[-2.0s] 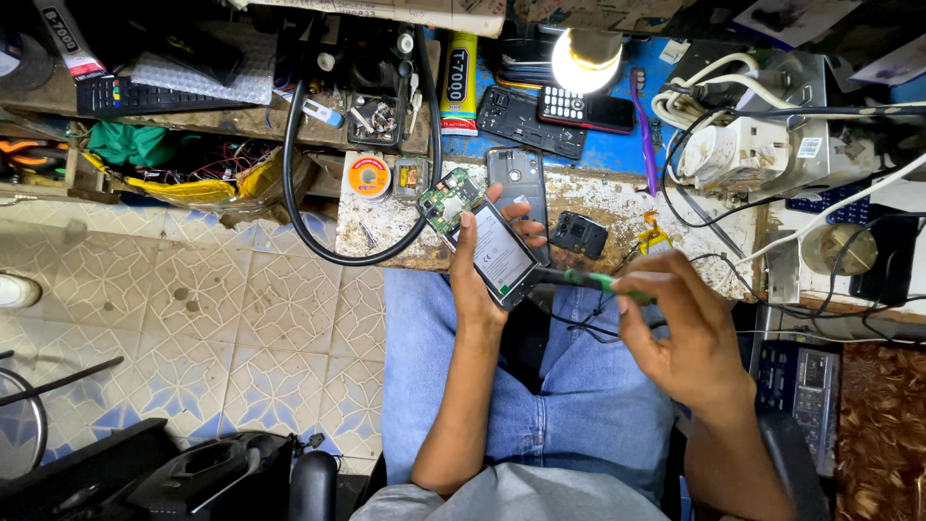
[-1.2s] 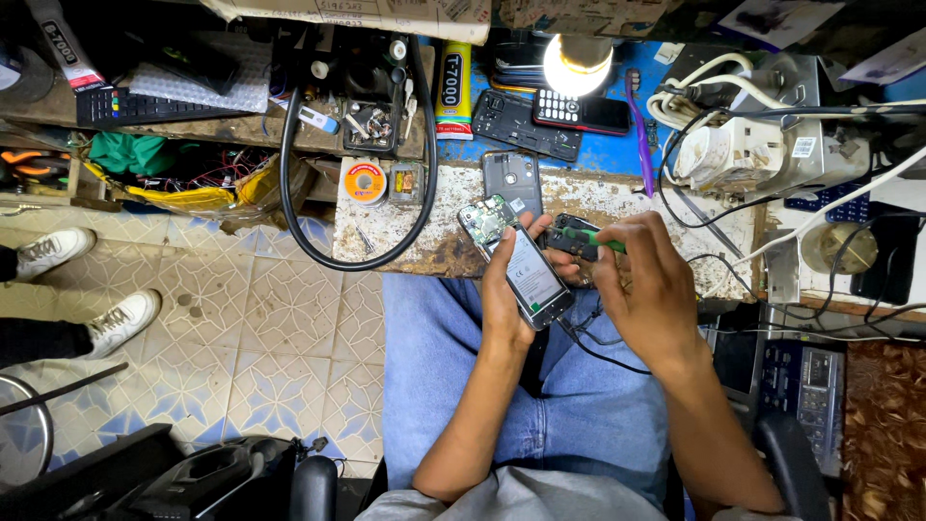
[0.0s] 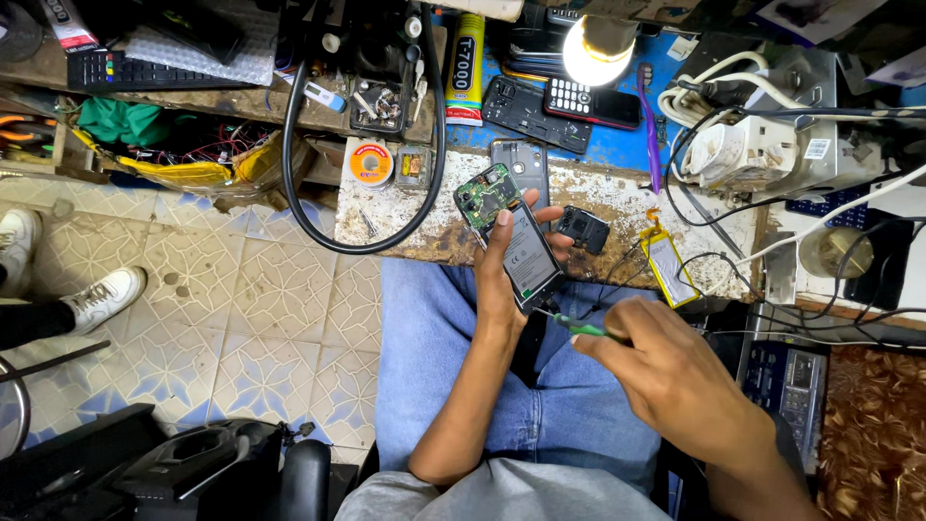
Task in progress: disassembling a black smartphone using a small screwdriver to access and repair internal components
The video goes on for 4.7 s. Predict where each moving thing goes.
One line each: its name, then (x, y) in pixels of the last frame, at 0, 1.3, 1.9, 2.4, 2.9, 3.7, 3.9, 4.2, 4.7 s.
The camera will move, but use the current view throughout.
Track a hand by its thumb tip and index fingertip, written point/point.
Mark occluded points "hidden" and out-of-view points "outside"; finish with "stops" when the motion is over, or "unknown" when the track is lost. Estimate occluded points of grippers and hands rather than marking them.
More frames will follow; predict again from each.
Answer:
opened black smartphone: (508, 237) (497, 235) (495, 233) (492, 233) (489, 233) (507, 243) (502, 237) stops
green-handled screwdriver: (584, 329) (579, 318) (577, 316) (579, 306) (617, 253) (620, 237) (610, 282) (604, 302) (603, 302)
left hand: (505, 215)/(536, 193) (490, 216)/(520, 192) (490, 213)/(518, 189) (488, 211)/(515, 188) (488, 211)/(516, 190) (507, 214)/(537, 199) (498, 209)/(534, 191) (481, 214)/(526, 185) (480, 215)/(523, 184)
right hand: (600, 351)/(578, 338) (585, 329)/(598, 330) (588, 328)/(577, 304) (590, 315)/(583, 292) (653, 267)/(636, 257) (630, 244)/(616, 232) (636, 283)/(621, 283) (630, 301)/(616, 300) (632, 300)/(616, 302)

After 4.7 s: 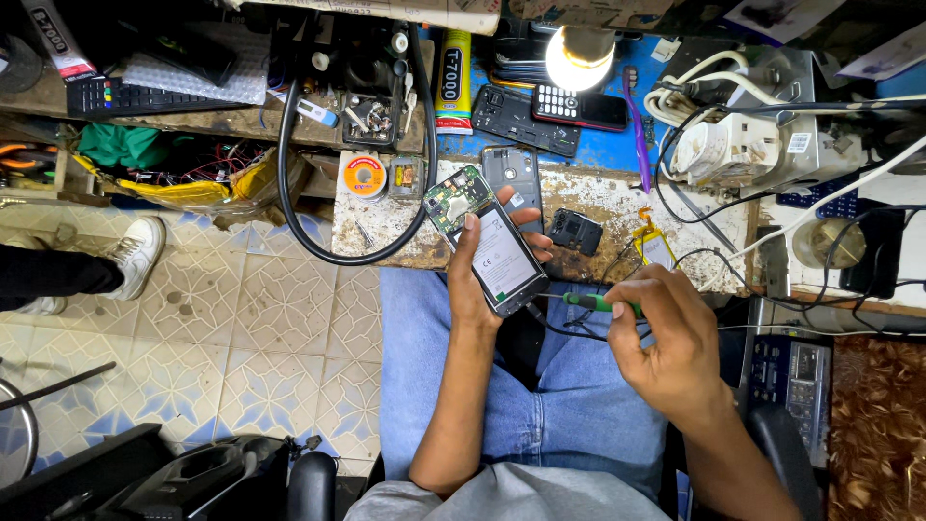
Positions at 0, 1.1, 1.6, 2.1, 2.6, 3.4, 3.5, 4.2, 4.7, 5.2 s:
opened black smartphone: (486, 240) (484, 239) (484, 239) (485, 240) (472, 240) (505, 251) (501, 250) (485, 240) (481, 237) (475, 235)
green-handled screwdriver: (592, 301) (579, 305) (585, 293) (590, 292) (601, 272) (580, 238) (584, 244) (604, 295) (596, 288) (588, 288)
left hand: (469, 222)/(511, 189) (476, 220)/(505, 192) (476, 220)/(503, 191) (478, 223)/(497, 189) (463, 223)/(479, 189) (503, 221)/(539, 207) (497, 220)/(533, 206) (465, 219)/(512, 190) (462, 234)/(506, 191) (421, 240)/(499, 188)
right hand: (619, 299)/(605, 301) (590, 315)/(595, 302) (578, 322)/(592, 287) (595, 302)/(583, 282) (629, 280)/(619, 272) (588, 245)/(581, 233) (600, 250)/(593, 242) (625, 298)/(623, 293) (603, 302)/(604, 289) (599, 301)/(595, 292)

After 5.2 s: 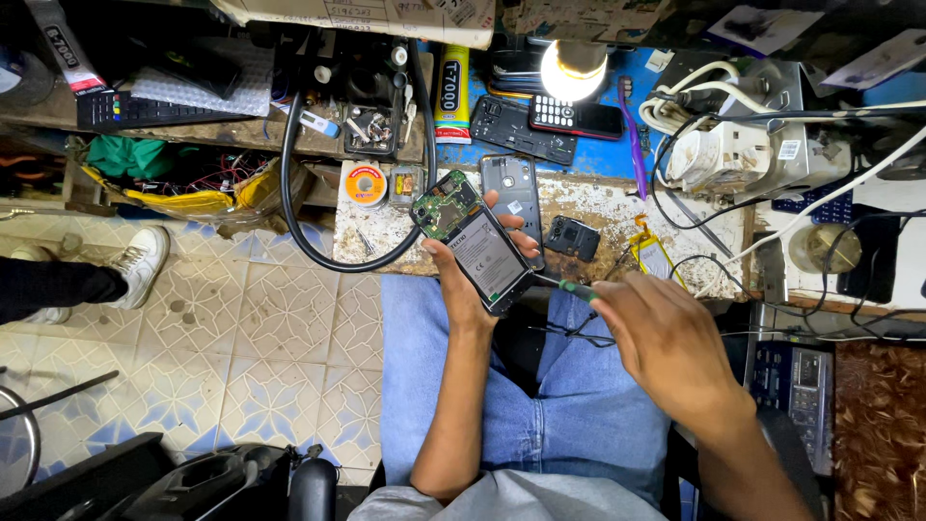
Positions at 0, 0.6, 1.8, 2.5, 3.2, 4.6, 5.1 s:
opened black smartphone: (473, 242) (469, 242) (465, 239) (494, 256) (489, 249) (480, 244) (481, 244)
green-handled screwdriver: (584, 292) (578, 294) (579, 263) (593, 255) (566, 307) (557, 310) (553, 309)
left hand: (420, 246)/(497, 195) (422, 238)/(489, 195) (437, 224)/(482, 195) (480, 221)/(535, 219) (471, 219)/(523, 203) (474, 223)/(500, 194) (472, 222)/(501, 195)
right hand: (595, 305)/(591, 297) (590, 305)/(580, 287) (613, 276)/(594, 277) (618, 267)/(606, 263) (592, 308)/(583, 308) (561, 320)/(578, 312) (551, 338)/(550, 307)

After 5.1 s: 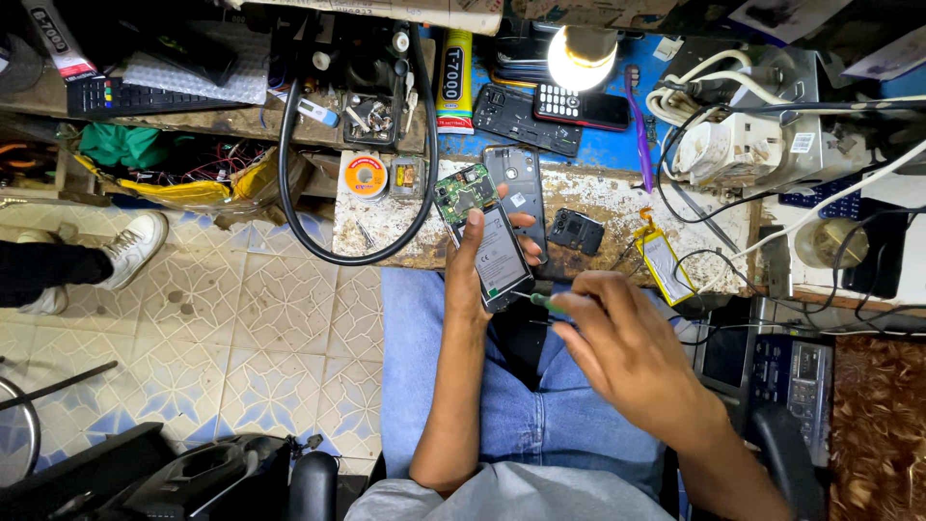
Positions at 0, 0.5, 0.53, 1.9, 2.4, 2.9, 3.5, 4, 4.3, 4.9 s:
opened black smartphone: (485, 237) (485, 237) (485, 237) (513, 253) (506, 250) (487, 242) (483, 246) stops
green-handled screwdriver: (558, 305) (561, 309) (558, 306) (586, 229) (595, 245) (613, 303) (576, 299) stops
left hand: (475, 215)/(505, 187) (476, 215)/(506, 187) (475, 215)/(505, 187) (506, 222)/(557, 215) (496, 216)/(545, 208) (466, 221)/(513, 185) (471, 238)/(501, 188) (476, 243)/(500, 188) (470, 243)/(495, 189) (463, 240)/(491, 189)
right hand: (556, 335)/(556, 304) (574, 324)/(562, 304) (570, 324)/(565, 300) (601, 238)/(593, 233) (608, 258)/(601, 251) (599, 294)/(586, 288) (556, 286)/(545, 286) (559, 286)/(550, 287) stops

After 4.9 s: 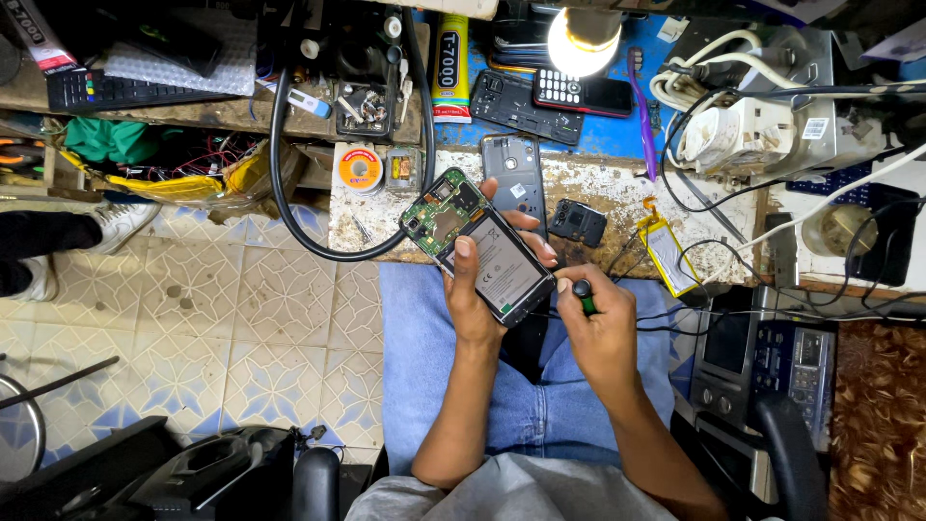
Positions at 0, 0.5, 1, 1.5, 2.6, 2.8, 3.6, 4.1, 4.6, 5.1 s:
opened black smartphone: (479, 246) (480, 247) (482, 248) (480, 246) (486, 246) (506, 250) (484, 244) (479, 245) stops
green-handled screwdriver: (584, 295) (583, 294) (586, 290) (592, 295) (598, 319) (591, 320) (648, 307) (619, 316) (625, 314) (612, 302)
left hand: (464, 240)/(491, 184) (466, 244)/(493, 186) (474, 249)/(496, 188) (461, 241)/(493, 184) (489, 249)/(499, 189) (518, 251)/(517, 193) (469, 234)/(506, 182) (462, 234)/(498, 181) (468, 234)/(501, 182) (477, 240)/(488, 184)
right hand: (568, 286)/(554, 285) (564, 285)/(552, 286) (565, 282)/(552, 284) (574, 279)/(553, 281) (597, 319)/(593, 311) (576, 314)/(581, 316) (667, 287)/(649, 300) (624, 305)/(618, 311) (633, 305)/(628, 309) (620, 311)/(633, 305)

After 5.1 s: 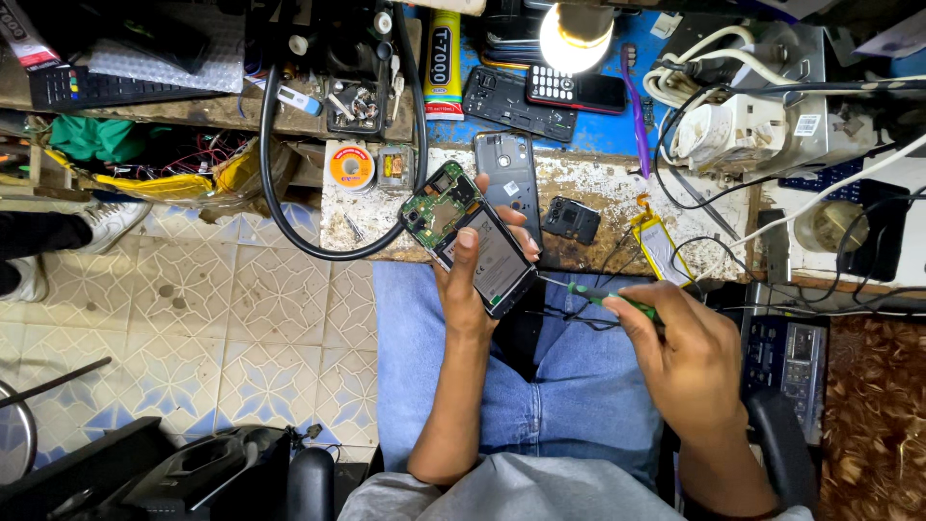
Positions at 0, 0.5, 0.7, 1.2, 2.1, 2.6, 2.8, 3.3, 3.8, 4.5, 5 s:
opened black smartphone: (469, 239) (469, 236) (471, 234) (467, 232) (458, 229) (459, 231) (482, 241) (506, 249) (489, 241) (480, 235) (473, 247)
green-handled screwdriver: (605, 298) (598, 291) (593, 291) (582, 284) (587, 278) (610, 253) (599, 242) (606, 254) (560, 330) (575, 331) (547, 334)
left hand: (469, 236)/(480, 179) (468, 229)/(476, 177) (465, 225)/(478, 174) (462, 220)/(473, 176) (453, 216)/(461, 174) (451, 211)/(470, 175) (484, 217)/(518, 198) (507, 222)/(555, 226) (472, 210)/(525, 189) (466, 218)/(490, 176) (446, 240)/(471, 186)
right hand: (613, 308)/(626, 301) (612, 301)/(624, 301) (595, 318)/(597, 279) (594, 302)/(584, 288) (601, 289)/(589, 277) (637, 267)/(622, 255) (629, 256)/(614, 244) (633, 265)/(621, 255) (584, 340)/(574, 333) (579, 343)/(583, 332) (521, 325)/(520, 316)

